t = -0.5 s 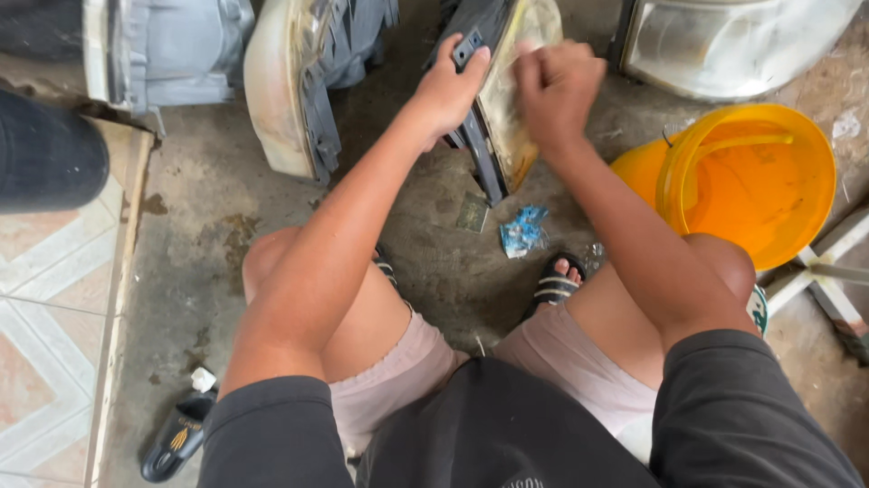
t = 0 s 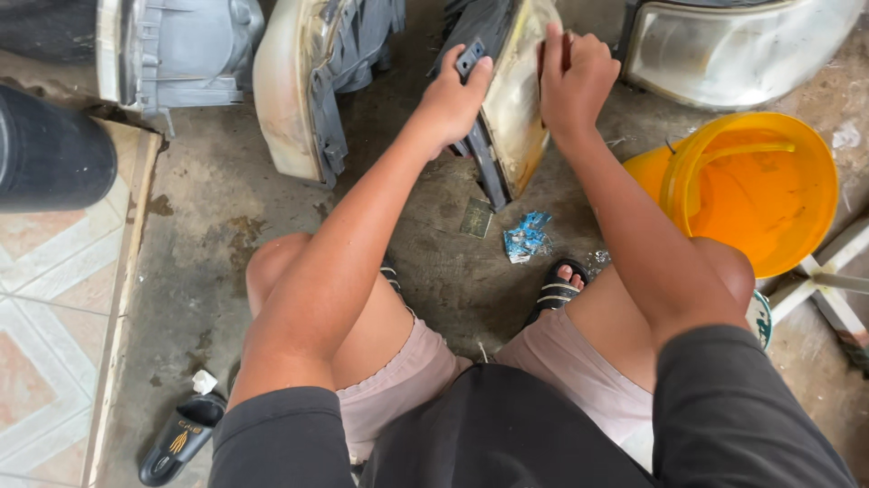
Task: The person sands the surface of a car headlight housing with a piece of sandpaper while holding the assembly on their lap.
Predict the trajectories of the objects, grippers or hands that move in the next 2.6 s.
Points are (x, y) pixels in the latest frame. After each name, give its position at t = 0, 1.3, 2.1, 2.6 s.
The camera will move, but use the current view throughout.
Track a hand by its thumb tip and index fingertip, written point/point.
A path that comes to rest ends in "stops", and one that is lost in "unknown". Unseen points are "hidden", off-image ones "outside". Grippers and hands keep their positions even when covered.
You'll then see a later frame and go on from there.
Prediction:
reddish-brown piece of sandpaper: (546, 60) (519, 73) (504, 125) (537, 87)
right hand: (544, 34)/(560, 81) (516, 61)/(531, 97) (518, 87)/(531, 116) (542, 59)/(546, 106)

